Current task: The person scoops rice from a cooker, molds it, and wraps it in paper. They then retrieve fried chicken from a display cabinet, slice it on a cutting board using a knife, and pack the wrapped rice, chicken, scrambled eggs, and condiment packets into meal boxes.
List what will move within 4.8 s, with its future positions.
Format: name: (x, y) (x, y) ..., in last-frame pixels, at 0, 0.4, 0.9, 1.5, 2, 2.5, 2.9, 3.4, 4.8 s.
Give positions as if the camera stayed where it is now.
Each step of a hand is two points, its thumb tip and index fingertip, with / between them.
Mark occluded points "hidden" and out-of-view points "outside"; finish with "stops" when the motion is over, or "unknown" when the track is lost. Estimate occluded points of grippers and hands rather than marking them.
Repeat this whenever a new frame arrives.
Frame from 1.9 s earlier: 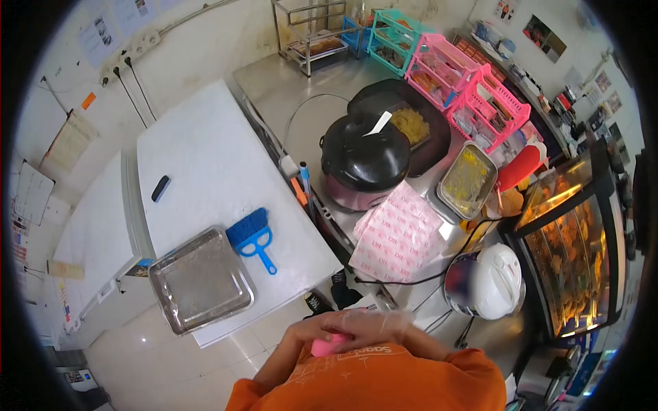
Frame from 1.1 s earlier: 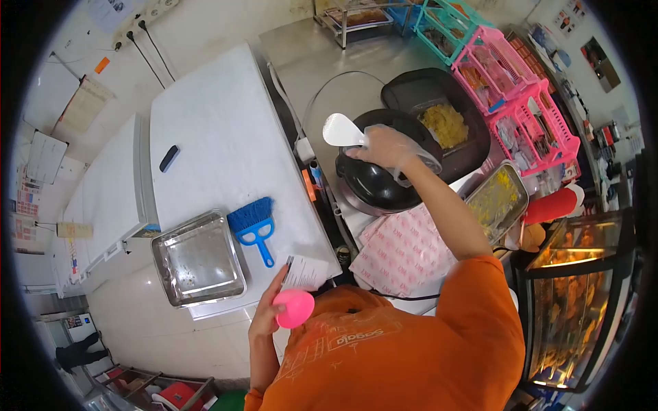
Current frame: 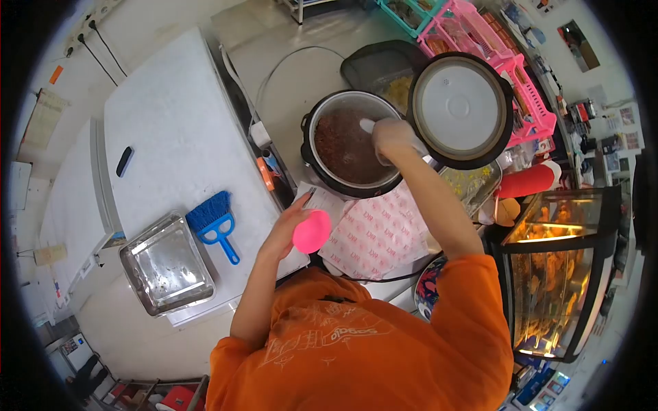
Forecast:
pink rice mold: (311, 230) (331, 222) (342, 224) (347, 227) (328, 218) (242, 246) (234, 255) (333, 149) (358, 154)
white rice paddle: (369, 126) (342, 112) (329, 131) (340, 111) (356, 118) (373, 125) (370, 144) hidden (362, 144)
white paper order receipt: (321, 199) (321, 189) (318, 191) (322, 193) (301, 190) (228, 221) (228, 229) stops
left hand: (309, 211)/(309, 195) (327, 203)/(320, 185) (338, 208)/(323, 187) (343, 209)/(324, 187) (334, 221)/(301, 189) (230, 238)/(217, 227) (213, 245)/(220, 239) (357, 144)/(345, 129) (353, 121)/(365, 132)
right hand: (380, 138)/(383, 136) (358, 130)/(360, 120) (338, 136)/(342, 136) (353, 117)/(352, 113) (377, 146)/(382, 145) (383, 128)/(384, 126) (373, 139)/(378, 139) (386, 148)/(385, 144) (385, 150)/(378, 138)

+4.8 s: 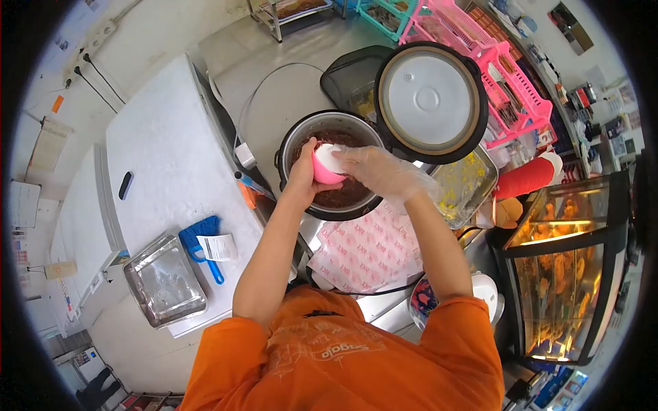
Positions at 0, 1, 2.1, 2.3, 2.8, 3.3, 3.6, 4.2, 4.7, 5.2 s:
pink rice mold: (327, 167) (308, 161) (361, 250) (386, 282) (398, 313) stops
white rice paddle: (331, 157) (318, 160) (348, 160) stops
pink printed rice wrapper: hidden hidden (369, 247) (369, 247) (369, 247) (367, 250) (367, 252) (366, 253) (359, 259) (362, 262)
left hand: (311, 136)/(329, 145) (305, 156)/(297, 147) (343, 273)/(347, 241) (340, 273)/(346, 251) (352, 297)/(359, 290) (361, 291)/(366, 283) (367, 290)/(367, 285) (369, 285)/(362, 281) (325, 274)/(325, 270) (351, 259)/(339, 241)
right hand: (341, 162)/(336, 150) (327, 174)/(322, 163) (353, 260)/(363, 243) (373, 287)/(398, 282) (368, 308)/(375, 304) (379, 301)/(383, 294) (375, 295)/(381, 288) (390, 298)/(403, 287) (380, 289)/(379, 283) (390, 267)/(397, 264)

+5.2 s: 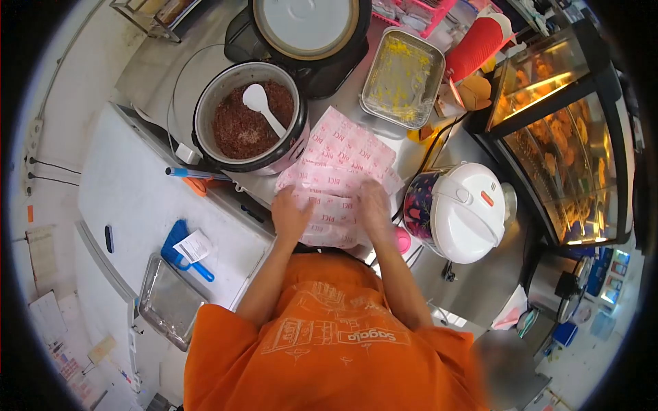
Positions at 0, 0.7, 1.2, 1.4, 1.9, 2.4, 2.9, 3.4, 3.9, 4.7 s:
pink rice mold: (401, 240) (401, 240) (401, 240) (401, 240) (401, 240) (401, 240) (401, 240) (401, 240) (401, 240) (251, 212)
pink printed rice wrapper: (333, 200) (330, 215) (321, 211) (326, 208) (317, 220) (327, 211) (328, 211) (364, 221) (406, 273) hidden
left hand: (313, 200)/(293, 187) (323, 211)/(326, 202) (309, 205)/(311, 199) (322, 206)/(324, 194) (303, 225)/(305, 216) (307, 209)/(305, 202) (312, 219)/(309, 207) (342, 223)/(348, 214) (387, 272)/(393, 255) (243, 207)/(241, 187)
right hand: (359, 193)/(366, 187) (343, 218)/(343, 212) (334, 209)/(334, 200) (334, 207)/(336, 201) (332, 229)/(330, 216) (348, 197)/(348, 192) (344, 210)/(345, 194) (349, 225)/(359, 211) (420, 264)/(413, 266) (256, 127)/(263, 121)

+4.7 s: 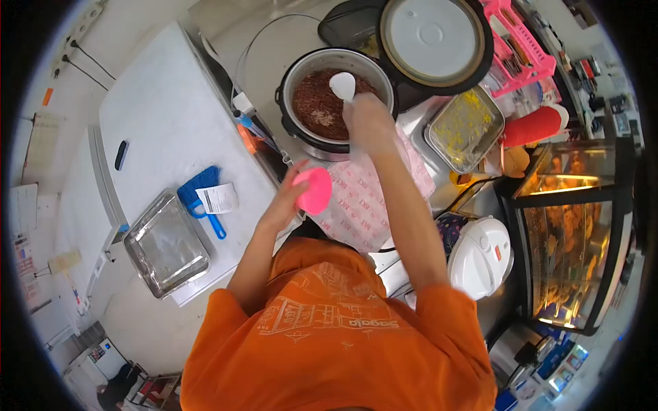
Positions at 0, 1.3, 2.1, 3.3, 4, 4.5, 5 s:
pink rice mold: (314, 190) (306, 161) hidden (341, 93) (316, 92) (370, 213) (367, 206)
white rice paddle: (344, 88) hidden hidden (354, 92) (324, 93) (374, 108) (374, 108)
left hand: (310, 182)/(310, 162) (303, 151)/(283, 127) (340, 90)/(323, 69) (338, 62)/(346, 80) (298, 69)/(309, 70) (357, 203)/(364, 183) (345, 219)/(366, 179)
right hand: (352, 115)/(357, 113) (346, 102)/(354, 104) (363, 104)/(365, 98) (352, 107)/(360, 99) (329, 98)/(326, 95) (386, 201)/(379, 196) (359, 216)/(374, 198)

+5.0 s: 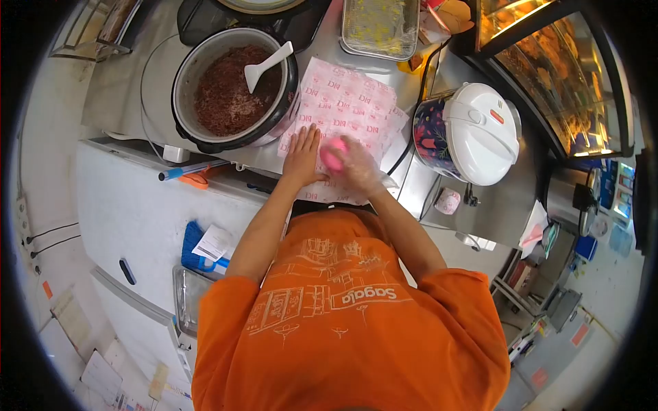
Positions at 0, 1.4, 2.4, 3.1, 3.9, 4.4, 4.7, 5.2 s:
pink rice mold: (334, 154) (412, 171) stops
pink printed rice wrapper: (334, 149) (341, 151) (343, 139) (334, 156) (340, 155) (343, 157) (371, 157) (374, 137)
left hand: (325, 178)/(317, 130) (313, 143)/(305, 140) (338, 142)/(316, 113) (312, 145)/(317, 142) (321, 156)/(320, 151) (332, 146)/(337, 134) (348, 168)/(357, 156) (344, 145)/(333, 145)
right hand: (333, 169)/(334, 143) (375, 172)/(377, 157) (342, 121)/(337, 101) (342, 165)/(344, 157) (357, 154)/(357, 146) (343, 168)/(351, 152) (361, 163)/(366, 145) (365, 137)/(368, 108)

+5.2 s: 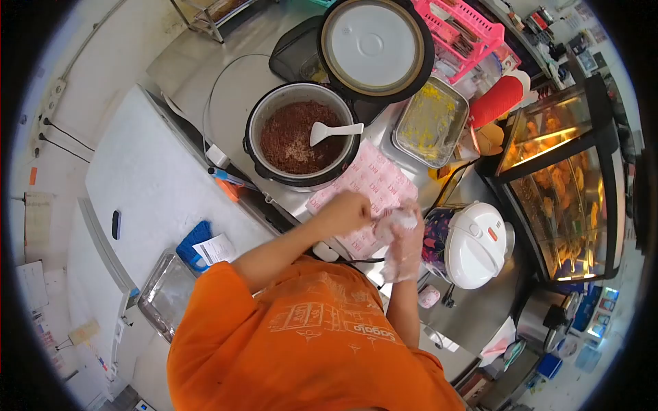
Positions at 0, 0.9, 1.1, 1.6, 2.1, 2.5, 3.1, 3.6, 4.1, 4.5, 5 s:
white paper order receipt: (215, 250) (215, 250) (217, 248) (252, 234) (406, 311) (415, 306) (453, 405) (479, 408) (517, 377) (551, 347) (567, 301)
black rice cooker lid: (374, 48) (354, 58) (295, 135) (309, 134) (309, 134) (309, 134) hidden hidden hidden hidden hidden
pink printed rice wrapper: (429, 297) (429, 297) (429, 297) (429, 297) (431, 297) (434, 295) (469, 400) outside (526, 372) (558, 341) (573, 293)
pink printed rice wrapper: (397, 223) (415, 108) (348, 186) (395, 280) (387, 357) (364, 404) outside outside (533, 382) (548, 355) (583, 294)
left hand: (371, 221)/(362, 218) (331, 234)/(338, 214) (235, 241)/(211, 237) (279, 246)/(279, 238) (425, 317)/(444, 294) (432, 315)/(442, 295) (468, 409)/(479, 400) outside (530, 375)/(528, 373) (561, 344)/(559, 342) (577, 293)/(575, 294)
right hand: (390, 221)/(399, 200) (404, 90)/(406, 70) (333, 180)/(347, 135) (401, 273)/(398, 268) (386, 349)/(393, 354) (374, 402)/(369, 402) outside/(470, 407) outside (535, 380)/(535, 377) (553, 352)/(551, 351) (584, 293)/(584, 290)

